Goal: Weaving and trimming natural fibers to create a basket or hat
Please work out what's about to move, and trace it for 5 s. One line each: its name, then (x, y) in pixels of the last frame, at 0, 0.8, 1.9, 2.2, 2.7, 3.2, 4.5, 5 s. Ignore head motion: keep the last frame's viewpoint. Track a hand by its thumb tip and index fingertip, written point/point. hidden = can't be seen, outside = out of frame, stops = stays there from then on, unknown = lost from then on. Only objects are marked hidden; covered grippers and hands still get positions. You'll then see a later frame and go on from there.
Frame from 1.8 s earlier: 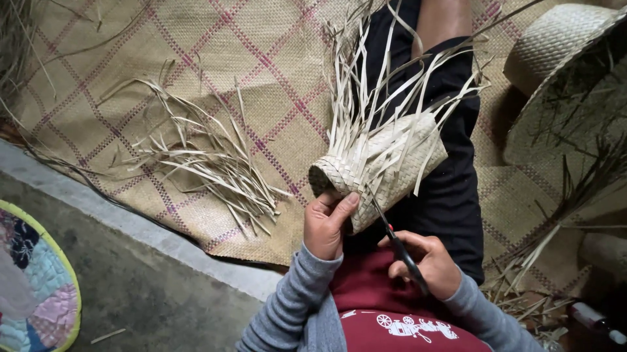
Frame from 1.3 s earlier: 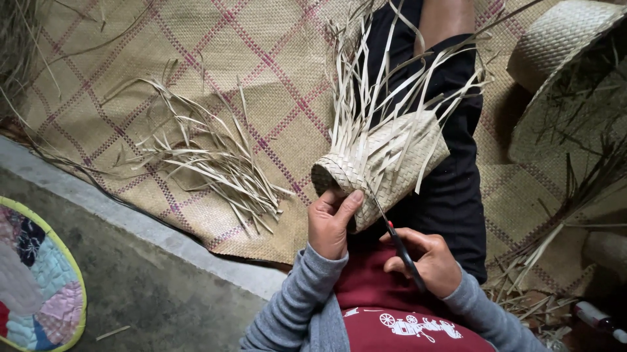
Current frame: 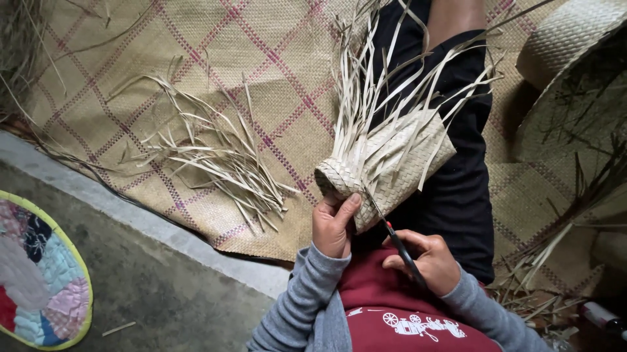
small woven straw basket: (387, 169) (387, 170) (384, 162) (384, 175) (392, 171) (389, 172) (389, 170) (394, 188)
black-handled scissors: (390, 229) (390, 229) (406, 219) (443, 236) (470, 157) (447, 147) (442, 119) (501, 141)
bunch of cut straw strips: hidden hidden hidden hidden hidden hidden (476, 83) (474, 112)
left hand: (356, 201)/(354, 190) (356, 203)/(355, 193) (334, 192)/(332, 182) (342, 204)/(328, 184) (372, 180)/(363, 162) (385, 159)/(367, 159) (412, 176)/(415, 167) (418, 170)/(428, 165)
right hand: (385, 266)/(387, 249) (388, 267)/(388, 250) (400, 256)/(399, 234) (416, 248)/(433, 217) (436, 174)/(468, 143) (420, 167)/(444, 134) (419, 148)/(447, 118) (457, 159)/(484, 131)

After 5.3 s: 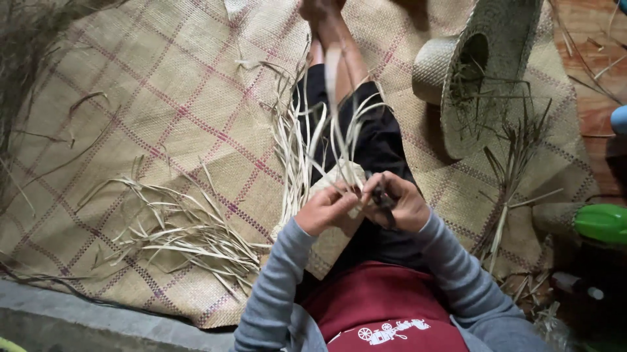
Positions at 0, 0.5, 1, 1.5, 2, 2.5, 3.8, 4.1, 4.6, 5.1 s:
small woven straw basket: (328, 221) (332, 224) (332, 224) (332, 224) (315, 224) (319, 216) (329, 220) (319, 223) (172, 186) (110, 140)
black-handled scissors: (382, 196) (397, 170) (427, 142) (423, 152) (358, 150) (363, 145) (373, 149) (368, 167) (491, 256) (559, 277)
bunch of cut straw strips: (348, 166) (344, 189) (330, 189) (311, 186) (239, 211) (30, 250) (200, 265) hidden hidden hidden
left hand: (351, 198)/(359, 192) (326, 174)/(329, 180) (318, 182)/(323, 185) (314, 176)/(323, 189) (201, 204)/(231, 210) (88, 232)/(91, 226) (238, 256)/(226, 254) (303, 246)/(303, 255) (143, 249)/(150, 244) (148, 219)/(169, 226)
right hand: (363, 214)/(366, 192) (373, 206)/(365, 177) (415, 159)/(399, 138) (411, 162)/(403, 136) (344, 185)/(344, 147) (364, 149)/(350, 140) (366, 161)/(361, 146) (353, 193)/(356, 164) outside outside

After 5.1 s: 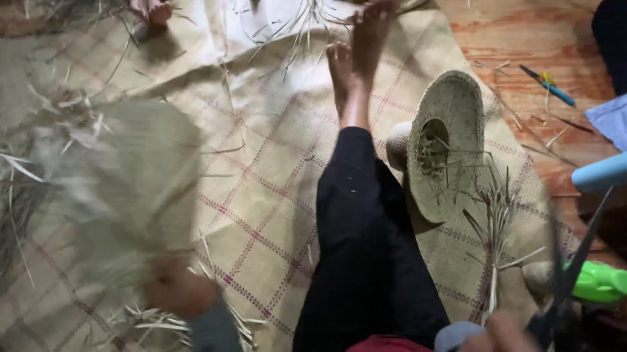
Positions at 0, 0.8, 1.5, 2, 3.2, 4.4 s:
small woven straw basket: (132, 191) (295, 231) (307, 234) (302, 229) (299, 231) (295, 243)
black-handled scissors: (560, 303) (317, 262) (332, 261) (336, 257) (334, 269) (312, 282)
left hand: (161, 261)/(180, 269) (273, 255)/(263, 247) (268, 255)/(270, 251) (268, 260)/(268, 249) (282, 262)/(275, 251) (271, 261)/(275, 270)
right hand: (332, 32)/(370, 6) (321, 287)/(308, 271) (343, 286)/(328, 270) (346, 269)/(331, 267) (340, 290)/(332, 277) (322, 316)/(311, 290)

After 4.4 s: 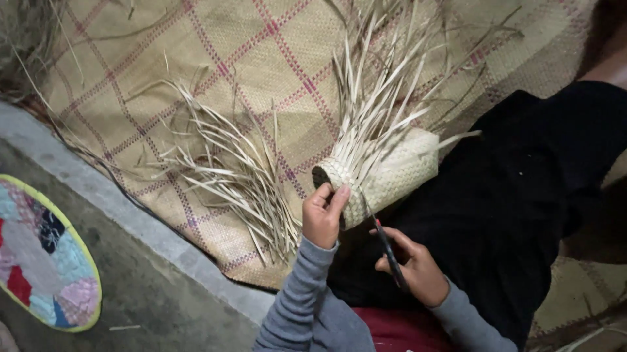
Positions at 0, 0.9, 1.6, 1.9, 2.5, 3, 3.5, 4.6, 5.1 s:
small woven straw basket: (378, 174) (373, 185) (377, 185) (388, 189) (393, 191) (393, 195) (392, 194) (394, 199) (394, 199)
black-handled scissors: (379, 227) (384, 229) (385, 230) (395, 236) (397, 239) (398, 241) (396, 241) (395, 246) (394, 248)
left hand: (346, 191)/(346, 202) (357, 199)/(357, 201) (356, 203)/(357, 197) (367, 204)/(368, 206) (375, 205)/(376, 204) (375, 207)/(375, 204) (371, 207)/(373, 205) (368, 213)/(365, 216) (365, 212)/(365, 210)
right hand: (375, 267)/(374, 234) (378, 269)/(378, 236) (379, 270)/(380, 241) (386, 278)/(385, 247) (386, 279)/(389, 247) (388, 280)/(391, 254) (387, 279)/(390, 255) (385, 283)/(389, 265) (385, 283)/(388, 268)

